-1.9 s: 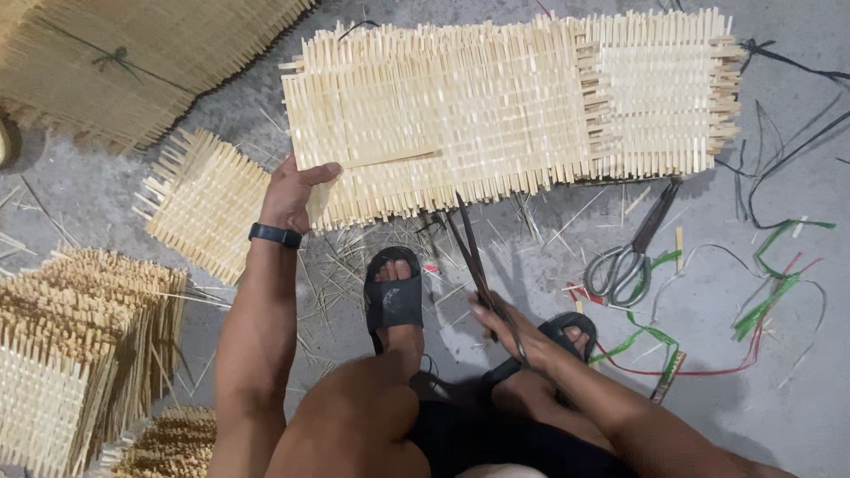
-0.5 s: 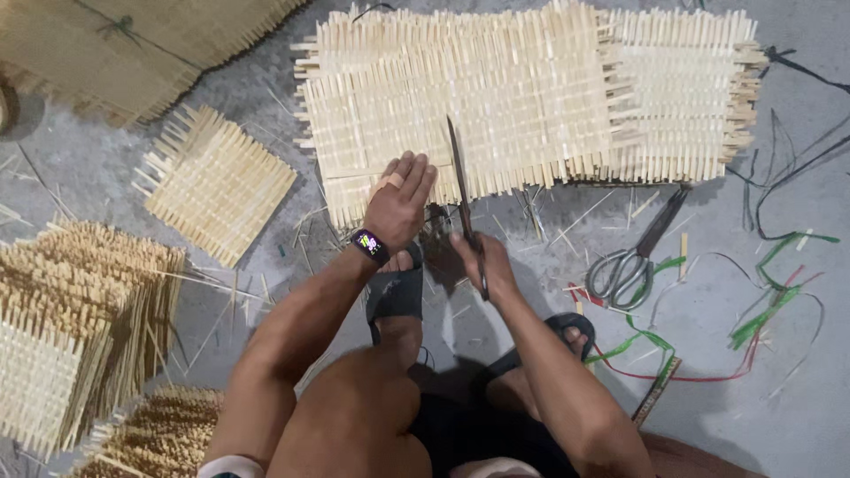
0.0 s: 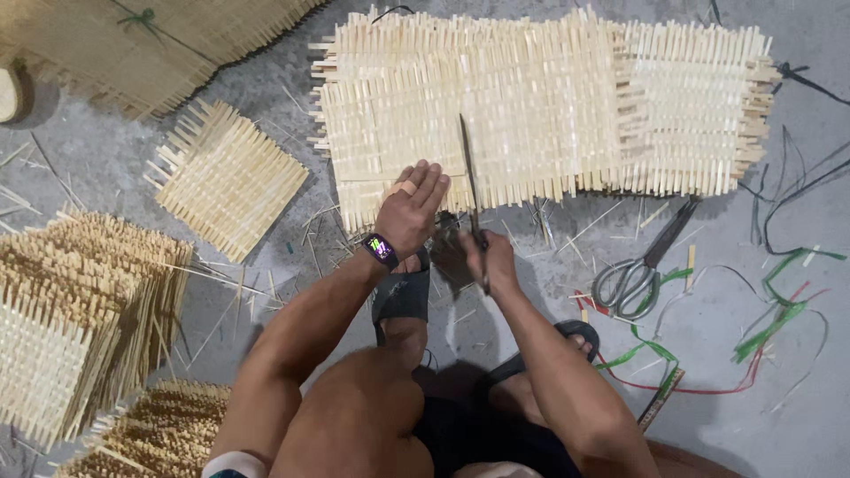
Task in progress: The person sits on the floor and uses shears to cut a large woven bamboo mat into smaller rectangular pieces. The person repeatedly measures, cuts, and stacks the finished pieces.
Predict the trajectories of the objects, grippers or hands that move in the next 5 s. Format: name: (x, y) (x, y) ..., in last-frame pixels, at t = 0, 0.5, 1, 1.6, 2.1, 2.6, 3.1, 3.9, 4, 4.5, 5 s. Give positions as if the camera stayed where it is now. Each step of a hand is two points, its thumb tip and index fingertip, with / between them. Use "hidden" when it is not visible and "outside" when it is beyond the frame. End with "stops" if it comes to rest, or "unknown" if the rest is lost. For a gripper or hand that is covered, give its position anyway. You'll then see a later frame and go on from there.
black shears: (475, 215) (476, 209) (477, 200) (476, 180) (478, 171) (470, 178) (472, 273) stops
thin bamboo measuring stick: (396, 178) (399, 187) (400, 192) (397, 200) (396, 198) (380, 200) (360, 233) (439, 229) (443, 236) (361, 287) (395, 273)
short woven bamboo mat: (475, 122) (480, 131) (476, 135) (477, 143) (481, 140) (548, 136) (548, 136) (538, 134) (534, 132) (357, 118) (227, 186)
square woven bamboo piece: hidden hidden hidden hidden hidden (394, 157) (404, 162) (461, 146) (457, 143) (412, 65) hidden
left hand: (426, 209)/(443, 177) (429, 215)/(445, 185) (427, 214)/(444, 188) (420, 212)/(440, 188) (420, 216)/(440, 191) (405, 216)/(422, 178) (417, 229)/(436, 209) (481, 158)/(452, 147) (485, 160)/(463, 161) (328, 196)/(324, 205) (263, 214)/(274, 222)
right hand: (465, 232)/(473, 246) (470, 232)/(473, 242) (470, 227)/(466, 230) (476, 207)/(478, 212) (479, 198)/(475, 208) (469, 206)/(466, 212) (489, 237)/(469, 227) (585, 153)/(582, 144) (580, 150)/(579, 144) (697, 189)/(692, 192) (583, 216)/(580, 220)

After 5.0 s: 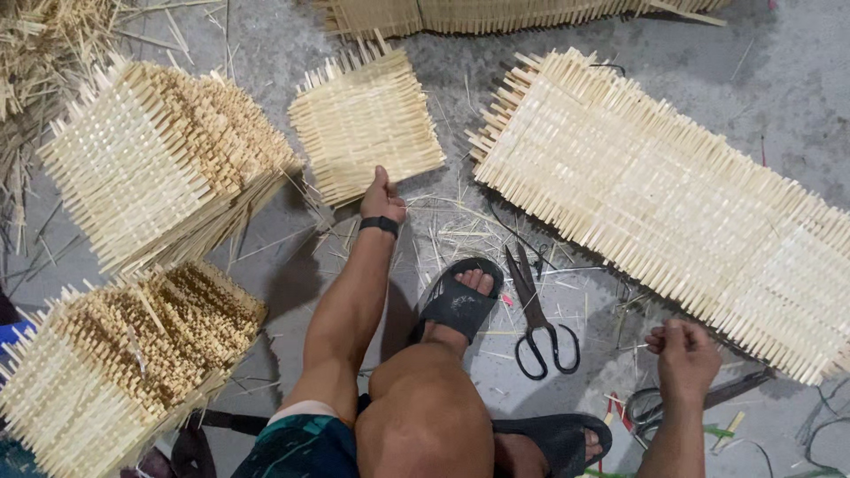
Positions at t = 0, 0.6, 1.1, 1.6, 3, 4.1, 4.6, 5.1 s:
thin bamboo measuring stick: (498, 285) (536, 288) (645, 303) (711, 339) (705, 300) (702, 293) (656, 318) (706, 342)
long woven bamboo mat: (671, 206) (671, 206) (700, 212) (773, 229) (706, 218) (701, 209) (711, 203) (732, 239)
left hand: (376, 165)/(381, 177) (566, 228)/(557, 220) (501, 161)/(487, 152) (603, 273)/(612, 246) (517, 173)/(492, 161) (534, 161)/(518, 144) (536, 169)/(533, 157) (511, 210)/(514, 195)
right hand: (673, 323)/(665, 324) (525, 298)/(517, 299) (619, 295)/(605, 296) (747, 335)/(713, 295) (675, 268)/(684, 279) (671, 265)/(678, 283) (704, 287)/(646, 291) (702, 300)/(707, 300)

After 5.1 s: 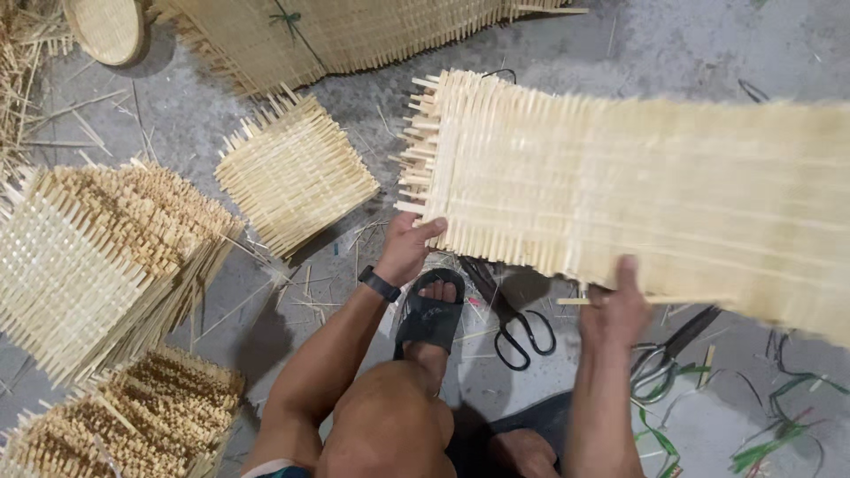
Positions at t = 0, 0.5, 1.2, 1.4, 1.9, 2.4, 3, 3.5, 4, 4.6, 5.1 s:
black shears: (507, 313) (507, 313) (507, 313) (507, 313) (501, 293) (517, 334) (529, 278) (515, 272) (526, 266) (535, 255) (529, 245)
thin bamboo measuring stick: (645, 300) (558, 255) (454, 200) (449, 195) (459, 203) (470, 196) (472, 201) (468, 199) (461, 202) (463, 207) (466, 211)
long woven bamboo mat: (644, 199) (618, 184) (610, 196) (601, 185) (610, 186) (609, 190) (622, 198) (618, 192) (605, 194) stops
left hand: (444, 219)/(444, 204) (455, 219)/(442, 208) (454, 211)/(449, 205) (454, 206)/(453, 199) (455, 203)/(449, 193) (457, 195)/(452, 189) (462, 201)/(455, 189) (457, 201)/(458, 199) (500, 219)/(492, 218) (503, 222)/(503, 220) (503, 224)/(502, 221)
right hand: (632, 263)/(637, 260) (570, 273)/(558, 286) (480, 209)/(477, 200) (472, 207)/(469, 198) (510, 305)/(525, 304) (515, 388)/(530, 375) (523, 300)/(509, 308) (506, 305)/(506, 320) (521, 279)/(510, 298) (523, 269)/(512, 288) (518, 263)/(510, 283)

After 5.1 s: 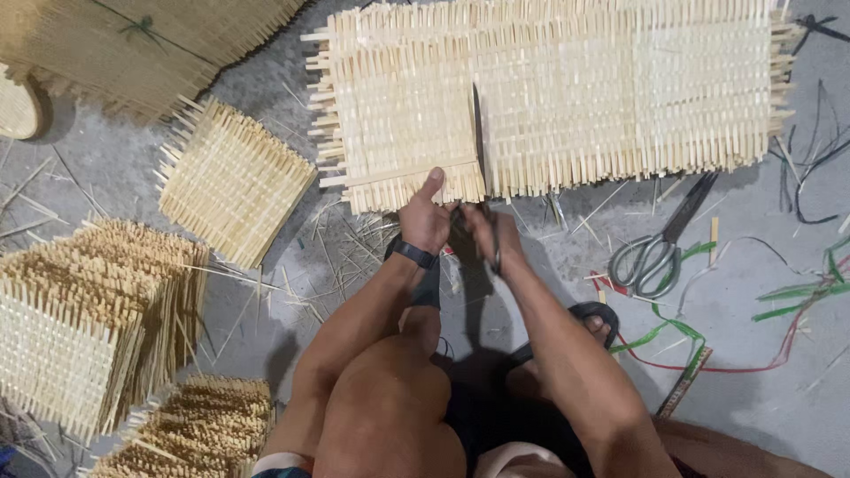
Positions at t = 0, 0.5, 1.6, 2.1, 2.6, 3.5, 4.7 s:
black shears: (483, 186) (479, 187) (497, 184) (484, 159) (486, 146) (486, 149) (475, 242)
thin bamboo measuring stick: (398, 174) (403, 190) (404, 183) (402, 186) (406, 197) (390, 197) (541, 147)
long woven bamboo mat: (551, 106) (544, 129) (547, 122) (561, 117) (567, 116) (633, 122) (633, 122)
square woven bamboo piece: hidden hidden hidden hidden hidden (402, 150) (197, 163)
left hand: (437, 174)/(443, 171) (440, 187)/(448, 191) (436, 181)/(443, 177) (437, 183)/(445, 180) (439, 189)/(446, 184) (424, 199)/(430, 189) (175, 229)/(168, 218)
right hand: (471, 208)/(472, 232) (475, 218)/(474, 225) (490, 210)/(496, 234) (484, 194)/(474, 195) (473, 178)/(478, 172) (472, 189)/(479, 183) (519, 210)/(526, 203)

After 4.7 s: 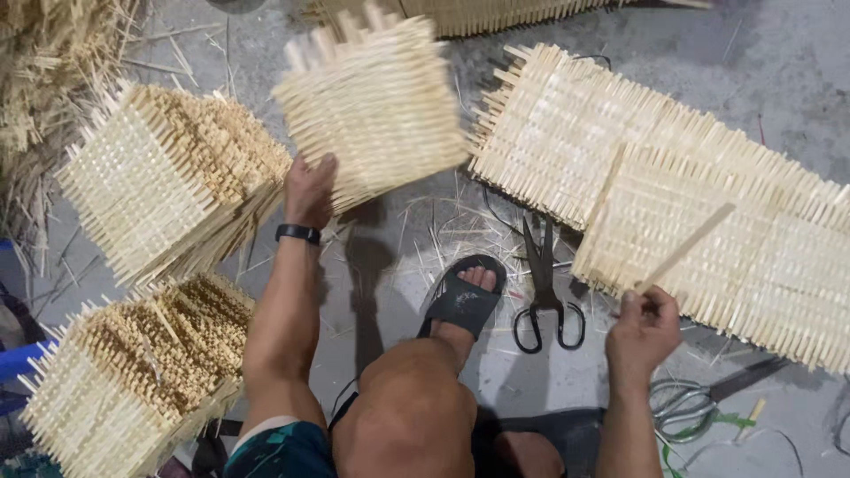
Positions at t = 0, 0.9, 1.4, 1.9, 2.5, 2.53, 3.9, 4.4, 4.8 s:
black shears: (545, 292) (545, 292) (545, 292) (545, 292) (550, 288) (554, 286) (557, 276) (568, 259) (566, 264)
thin bamboo measuring stick: (684, 248) (653, 257) (662, 254) (695, 259) (549, 184) (543, 183) (540, 193) (515, 192) (519, 198)
long woven bamboo mat: (730, 259) (736, 248) (736, 252) (748, 246) (616, 171) (598, 174) (591, 179) (592, 182) (596, 188)
square woven bamboo piece: (372, 109) (388, 136) stops
left hand: (329, 154)/(325, 141) (604, 256)/(576, 219) (628, 255)/(597, 226) (665, 245)/(655, 236) (517, 168)/(515, 140) (511, 170)/(509, 146) (531, 220)/(521, 160) (533, 226)/(564, 208) (539, 231)/(571, 215)
right hand: (631, 291)/(641, 288) (717, 288)/(716, 280) (714, 268)/(708, 263) (710, 309)/(716, 309) (552, 321)/(574, 303) (555, 323)/(577, 307) (546, 292)/(545, 303) (562, 267)/(547, 294) (553, 279)/(549, 301)

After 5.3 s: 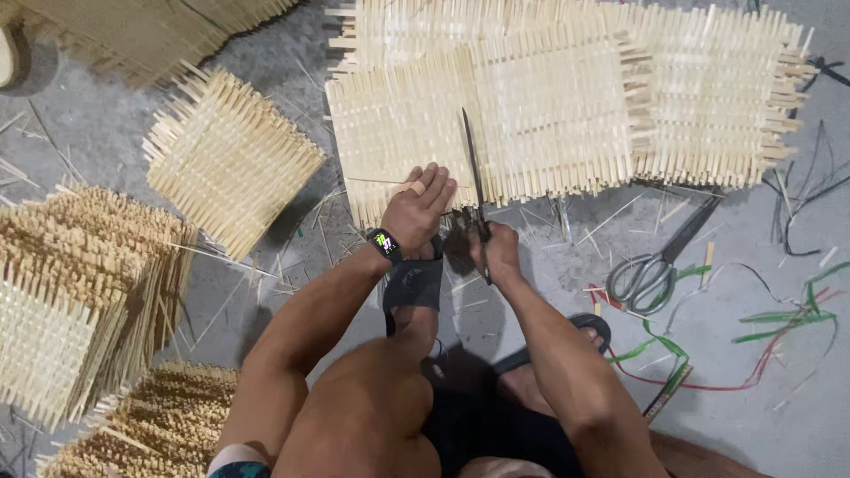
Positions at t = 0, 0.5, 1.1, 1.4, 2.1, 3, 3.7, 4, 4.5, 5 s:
black shears: (478, 206) (482, 194) (482, 190) (479, 189) (495, 211) (477, 179) (479, 169) (476, 168) (478, 160) (468, 175)
thin bamboo measuring stick: (398, 182) (402, 185) (403, 187) (402, 191) (398, 193) (393, 199) (398, 202) (394, 200) (396, 204) (375, 210)
long woven bamboo mat: (485, 122) (489, 120) (491, 127) (489, 124) (479, 137) (481, 132) (489, 140) (482, 141) (490, 143) (545, 132)
left hand: (431, 208)/(451, 179) (437, 211)/(453, 181) (436, 210)/(455, 184) (435, 219)/(453, 188) (426, 209)/(446, 189) (425, 219)/(442, 199) (423, 226)/(442, 209) (418, 237)/(439, 205) (421, 247)/(441, 211) (408, 228)/(429, 201)
right hand: (473, 231)/(481, 242) (473, 216)/(483, 229) (473, 218)/(479, 221) (479, 223)/(485, 226) (489, 234)/(482, 254) (482, 195)/(470, 195) (478, 188)/(472, 188) (482, 192)/(469, 192) (477, 190)/(470, 188) (462, 205)/(472, 201)

